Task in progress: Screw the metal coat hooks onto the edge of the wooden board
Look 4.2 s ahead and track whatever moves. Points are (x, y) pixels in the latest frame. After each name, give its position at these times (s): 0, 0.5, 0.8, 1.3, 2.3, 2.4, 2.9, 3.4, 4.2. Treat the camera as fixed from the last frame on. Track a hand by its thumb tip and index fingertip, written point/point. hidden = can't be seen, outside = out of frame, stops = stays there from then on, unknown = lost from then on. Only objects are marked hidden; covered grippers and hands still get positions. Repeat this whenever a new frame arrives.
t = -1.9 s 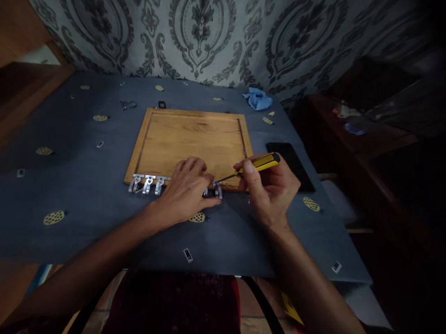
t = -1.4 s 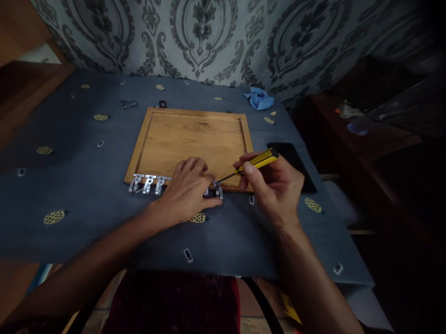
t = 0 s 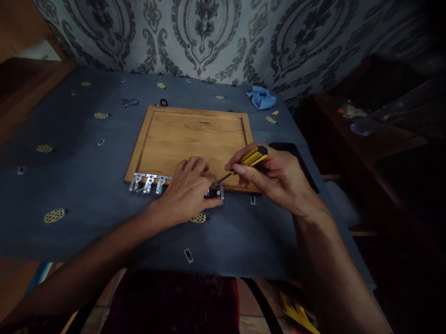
yellow and black screwdriver: (245, 162) (246, 163) (262, 162) (255, 162) (255, 167) (271, 160) (246, 158) (239, 168) (233, 175)
right hand: (231, 168)/(231, 170) (231, 169)/(231, 172) (249, 158)/(248, 161) (242, 158)/(242, 164) (244, 164)/(241, 168) (259, 152)/(255, 159) (250, 142)/(252, 145) (242, 164)/(241, 165) (232, 179)/(228, 177)

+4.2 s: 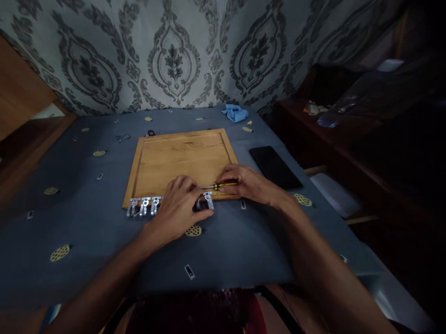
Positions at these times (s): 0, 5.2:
small metal wire hook: (123, 138) (123, 183)
left hand: (210, 211)/(204, 196) (119, 171)/(116, 176)
right hand: (219, 189)/(215, 188) (252, 172)/(253, 170)

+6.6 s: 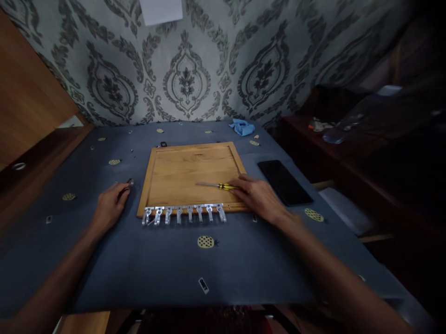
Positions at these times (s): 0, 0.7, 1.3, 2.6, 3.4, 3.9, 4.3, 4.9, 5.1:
yellow and black screwdriver: (221, 186) (217, 169) stops
small metal wire hook: (130, 183) (135, 177) (220, 214) hidden hidden hidden hidden hidden hidden
left hand: (129, 190)/(132, 187) (135, 185)/(133, 184) (208, 204)/(212, 213) (232, 230)/(226, 209) (232, 223)/(226, 208) stops
right hand: (231, 187)/(226, 185) (224, 187)/(218, 188) (223, 221)/(220, 218) (232, 219)/(235, 224) (234, 217)/(235, 223) (235, 216)/(235, 224) (245, 213)/(236, 209) (243, 218)/(230, 211) (244, 219)/(229, 212)

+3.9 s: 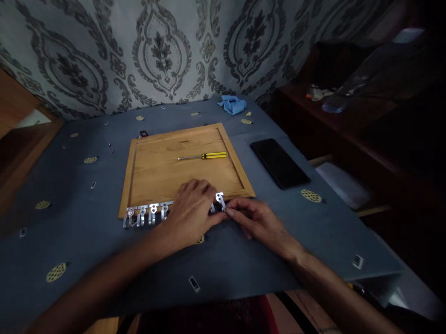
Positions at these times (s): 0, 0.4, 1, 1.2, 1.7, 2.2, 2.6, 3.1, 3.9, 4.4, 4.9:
left hand: (223, 214)/(215, 199) (224, 214)/(216, 198) (224, 214)/(217, 199) (224, 214)/(217, 199) (221, 223)/(211, 199) (217, 218)/(212, 199) (224, 220)/(217, 198) (224, 214)/(217, 199) (225, 214)/(218, 198) (225, 216)/(216, 198) (215, 225)/(205, 199)
right hand: (224, 209)/(226, 217) (235, 203)/(225, 200) (235, 208)/(220, 201) stops

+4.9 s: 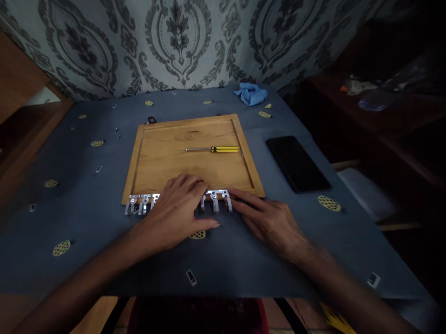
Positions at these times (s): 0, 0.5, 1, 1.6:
left hand: (218, 222)/(210, 195) (232, 217)/(223, 196) (231, 212)/(223, 196) (231, 213)/(223, 195)

